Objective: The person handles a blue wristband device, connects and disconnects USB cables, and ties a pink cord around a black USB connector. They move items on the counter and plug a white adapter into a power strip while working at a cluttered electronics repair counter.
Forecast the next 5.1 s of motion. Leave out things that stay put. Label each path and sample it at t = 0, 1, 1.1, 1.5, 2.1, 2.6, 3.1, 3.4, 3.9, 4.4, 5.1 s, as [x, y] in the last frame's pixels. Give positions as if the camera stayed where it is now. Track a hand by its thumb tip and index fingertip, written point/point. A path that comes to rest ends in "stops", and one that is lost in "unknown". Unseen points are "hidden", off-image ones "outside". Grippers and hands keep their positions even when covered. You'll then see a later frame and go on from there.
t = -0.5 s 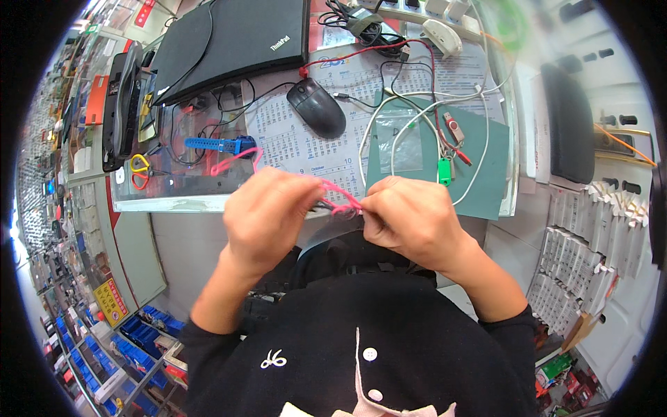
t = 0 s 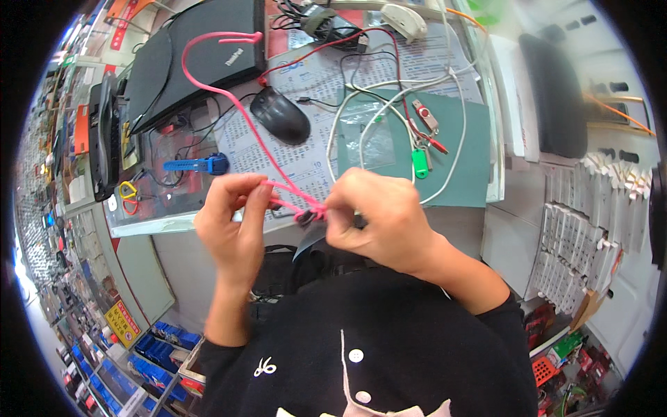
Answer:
pink cord: [292, 188] [376, 158] [373, 159] [376, 123] [271, 95] [286, 72] [306, 98] [289, 96] [299, 103] [335, 152] [345, 142]
bundled black USB cable: [307, 217] [363, 182] [367, 185] [384, 164] [280, 140] [342, 106] [320, 116] [317, 111] [314, 130] [330, 172] [343, 176]
left hand: [271, 184]/[264, 177] [341, 151]/[362, 131] [332, 154]/[352, 136] [346, 118]/[349, 106] [245, 14]/[265, 29] [205, 59]/[237, 55] [317, 128]/[304, 114] [301, 127]/[300, 124] [282, 130]/[288, 115] [299, 162]/[313, 137] [315, 167]/[321, 154]
right hand: [341, 210]/[339, 204] [400, 170]/[398, 164] [402, 171]/[400, 165] [416, 140]/[414, 134] [370, 132]/[367, 125] [351, 100]/[346, 66] [334, 144]/[327, 105] [338, 138]/[329, 92] [349, 146]/[329, 102] [340, 153]/[349, 132] [373, 162]/[367, 150]

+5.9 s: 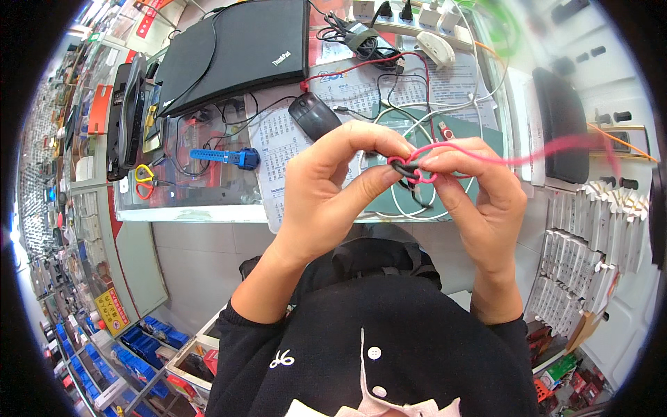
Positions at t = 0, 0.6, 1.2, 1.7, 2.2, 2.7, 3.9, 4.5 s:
pink cord: [425, 154] [436, 178] [444, 189] [449, 191] [436, 219] [439, 252] [450, 247] [434, 216]
bundled black USB cable: [410, 175] [394, 177] [405, 171] [414, 175] [409, 189] [419, 213] [420, 230] [410, 215]
left hand: [403, 181]/[398, 152] [388, 186]/[401, 171] [399, 183]/[396, 156] [411, 193]/[410, 181] [398, 209]/[400, 197] [391, 235]/[401, 220] [397, 236]/[415, 217] [393, 223]/[406, 195]
right hand: [436, 176]/[429, 160] [431, 177]/[425, 163] [422, 180]/[423, 167] [428, 196]/[425, 181] [430, 221]/[440, 212] [406, 243]/[418, 236] [412, 247]/[428, 235] [407, 226]/[420, 215]

